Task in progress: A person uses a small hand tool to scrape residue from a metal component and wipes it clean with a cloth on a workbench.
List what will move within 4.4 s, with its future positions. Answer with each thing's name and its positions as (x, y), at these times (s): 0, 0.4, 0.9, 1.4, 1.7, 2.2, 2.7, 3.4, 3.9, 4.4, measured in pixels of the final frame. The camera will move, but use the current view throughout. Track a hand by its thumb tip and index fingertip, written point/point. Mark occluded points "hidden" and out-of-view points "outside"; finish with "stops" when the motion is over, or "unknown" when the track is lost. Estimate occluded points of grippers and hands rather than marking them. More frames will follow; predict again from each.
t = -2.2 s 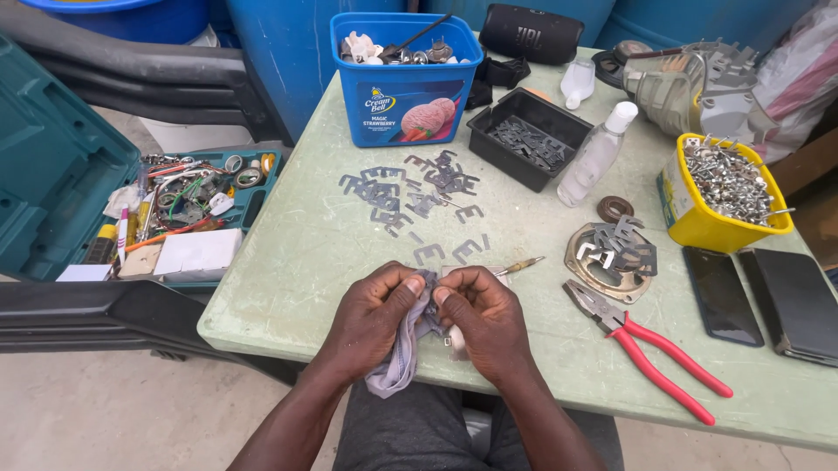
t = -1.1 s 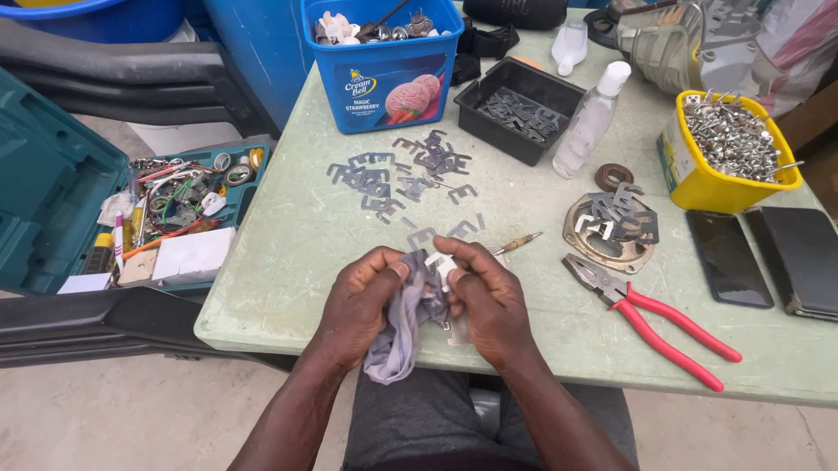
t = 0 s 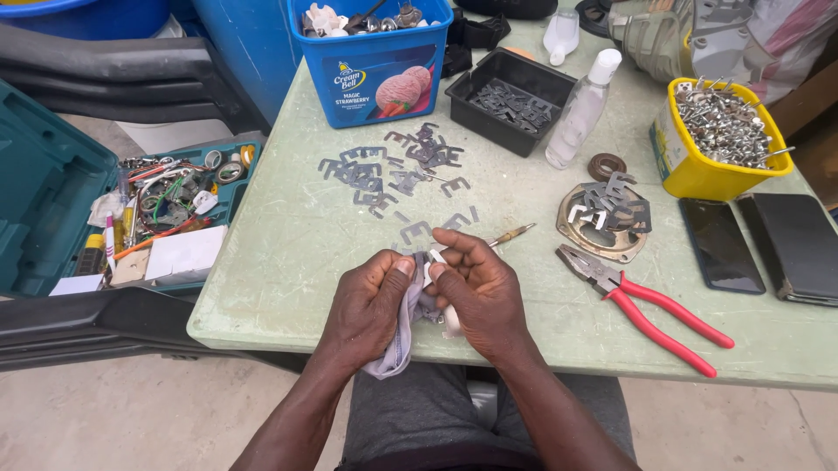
grey-purple cloth: (401, 324) (402, 318) (403, 322) (373, 294) (363, 297) (352, 297) (349, 292) (370, 284) (339, 276) (311, 253)
E-shaped metal lamination: (433, 263) (438, 256) (428, 262) (592, 200) (624, 189) hidden hidden hidden hidden hidden
left hand: (409, 261)/(422, 287) (410, 261)/(428, 282) (404, 260)/(415, 284) (346, 242)/(352, 250) (317, 236)/(347, 254) (309, 241)/(329, 238) (337, 266)/(337, 233) (347, 265)/(353, 240) (317, 267)/(325, 214) (310, 264)/(298, 198)
right hand: (434, 268)/(436, 236) (444, 263)/(442, 233) (429, 272)/(426, 249) (582, 211)/(603, 194) (646, 185)/(650, 181) (612, 166)/(607, 161) (425, 225)/(415, 214) (416, 236)/(418, 228) (419, 231)/(413, 228) (420, 228)/(416, 231)

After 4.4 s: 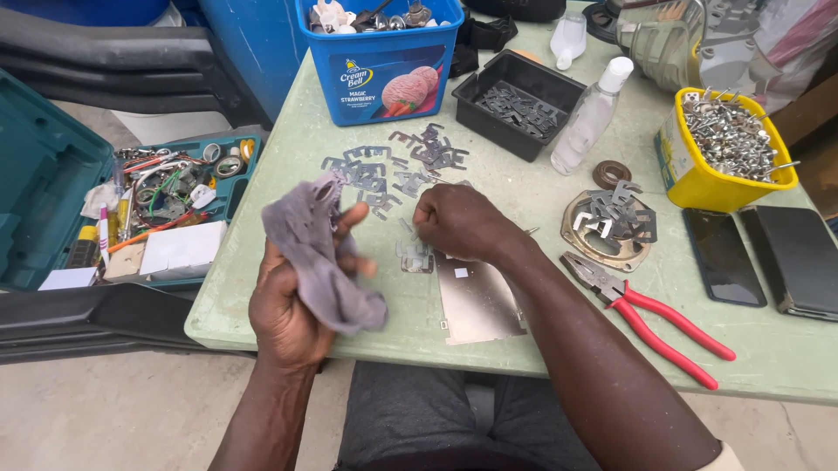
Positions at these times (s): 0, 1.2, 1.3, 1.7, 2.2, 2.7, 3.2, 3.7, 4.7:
grey-purple cloth: (317, 255) (340, 261) (339, 265) (345, 263) (371, 262) (399, 256) stops
E-shaped metal lamination: hidden hidden hidden (408, 182) (421, 242) (422, 272) (427, 280) (430, 280) (436, 277)
left hand: (315, 266)/(305, 198) (320, 248)/(337, 239) (320, 249)/(338, 238) (345, 255)/(342, 243) (375, 259)/(378, 239) (416, 275)/(418, 292) (418, 273)/(420, 295) (426, 276)/(424, 293) (411, 268)/(428, 296)
right hand: (424, 231)/(421, 234) (434, 239)/(437, 240) (435, 220)/(436, 227) (420, 184)/(416, 172) (441, 247)/(441, 237) (435, 280)/(435, 271) (441, 286)/(435, 272) (440, 288)/(437, 276) (454, 289)/(455, 271)

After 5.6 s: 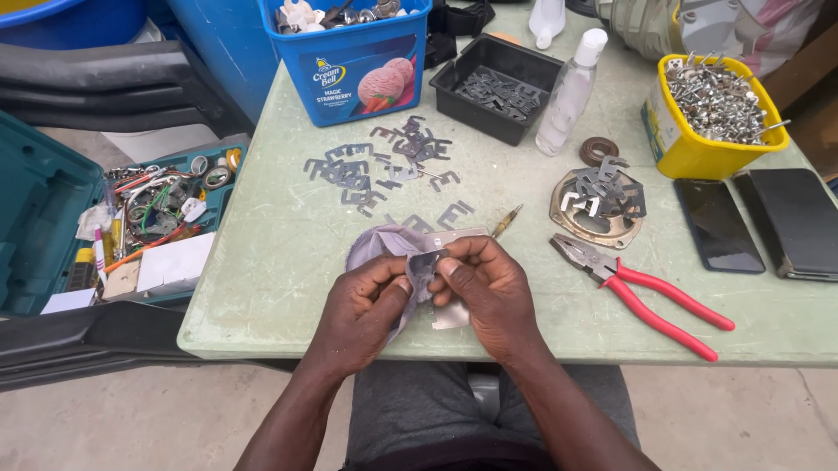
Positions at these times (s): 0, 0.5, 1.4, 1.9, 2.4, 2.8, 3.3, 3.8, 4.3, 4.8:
grey-purple cloth: (390, 251) (391, 256) (398, 257) (393, 255) (401, 258) (395, 257) (395, 257) (385, 268) (394, 259) (396, 258)
left hand: (406, 278)/(429, 271) (411, 274)/(432, 267) (412, 276)/(421, 257) (417, 265)/(431, 287) (395, 256)/(409, 270) (407, 266)/(412, 281) (401, 262)/(407, 282) (360, 241)/(386, 257) (410, 264)/(412, 287) (414, 265)/(412, 293)
right hand: (447, 266)/(444, 253) (446, 278)/(439, 269) (439, 270)/(434, 261) (436, 268)/(423, 259) (423, 279)/(423, 274) (415, 281)/(415, 288) (420, 277)/(414, 285) (437, 268)/(428, 280) (419, 282)/(418, 293) (435, 271)/(428, 278)

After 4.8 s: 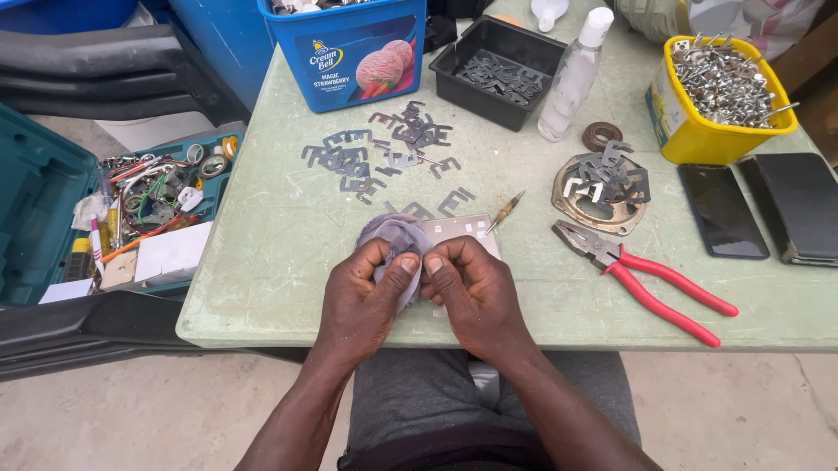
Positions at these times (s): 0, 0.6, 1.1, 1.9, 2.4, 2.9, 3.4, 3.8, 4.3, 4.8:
E-shaped metal lamination: (422, 263) (408, 273) (420, 259) (416, 260) (420, 262) (417, 262) (415, 268) (419, 265) (414, 259) (455, 255)
left hand: (414, 253)/(412, 282) (396, 248)/(407, 272) (377, 242)/(414, 238) (409, 253)/(415, 263) (408, 253)/(410, 274) (396, 247)/(407, 283) (399, 248)/(404, 285) (402, 251)/(407, 286) (366, 236)/(397, 267) (363, 238)/(391, 256)
right hand: (435, 260)/(428, 266) (414, 276)/(418, 275) (437, 262)/(440, 262) (429, 266)/(429, 260) (428, 266)/(428, 260) (427, 269)/(427, 261) (422, 273)/(427, 263) (429, 268)/(433, 259) (433, 268)/(439, 258) (468, 268)/(469, 246)

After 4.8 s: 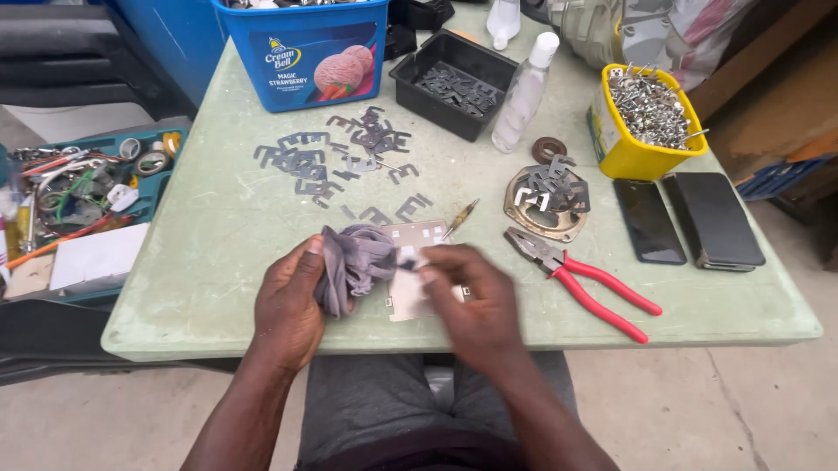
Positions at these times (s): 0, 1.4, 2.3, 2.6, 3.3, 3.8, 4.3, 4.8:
grey-purple cloth: (352, 264) (302, 263) (335, 267) (349, 256) (349, 261) (343, 270) (339, 255) (369, 254)
E-shaped metal lamination: (363, 165) (356, 161) (341, 236) (346, 245) (353, 254) (364, 253) (373, 247) (409, 269)
left hand: (317, 242)/(346, 260) (235, 232)/(267, 242) (343, 260)/(350, 255) (347, 251)/(354, 267) (355, 261)/(353, 271) (330, 243)/(349, 275) (350, 254)/(326, 251) (388, 276)/(385, 262)
right hand: (424, 272)/(425, 250) (370, 159)/(365, 146) (353, 246)/(354, 222) (363, 266)/(358, 250) (362, 272)/(361, 261) (372, 270)/(371, 261) (379, 265)/(378, 260) (442, 277)/(431, 275)

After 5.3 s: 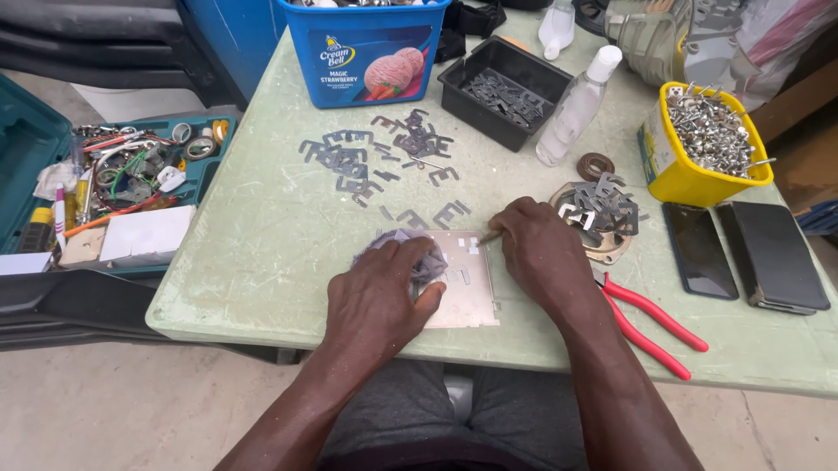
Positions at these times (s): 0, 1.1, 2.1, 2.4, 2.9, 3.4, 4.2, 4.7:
E-shaped metal lamination: (433, 267) (452, 277) stops
small brass-handled scraper: (491, 237) (487, 257) (495, 291) (491, 295) (492, 297) (489, 298) hidden hidden
left hand: (438, 286)/(428, 249) (435, 289)/(436, 262) (438, 285)/(430, 279) (437, 285)/(430, 281) (441, 282)/(431, 286) (443, 283)/(430, 285) (438, 277)/(435, 275) (375, 244)/(407, 220)
right hand: (510, 234)/(494, 232) (469, 283)/(466, 275) (481, 296)/(472, 281) (476, 293)/(472, 286) (475, 291)/(471, 289) (475, 293)/(469, 289) (459, 290)/(472, 271) (451, 295)/(454, 273)

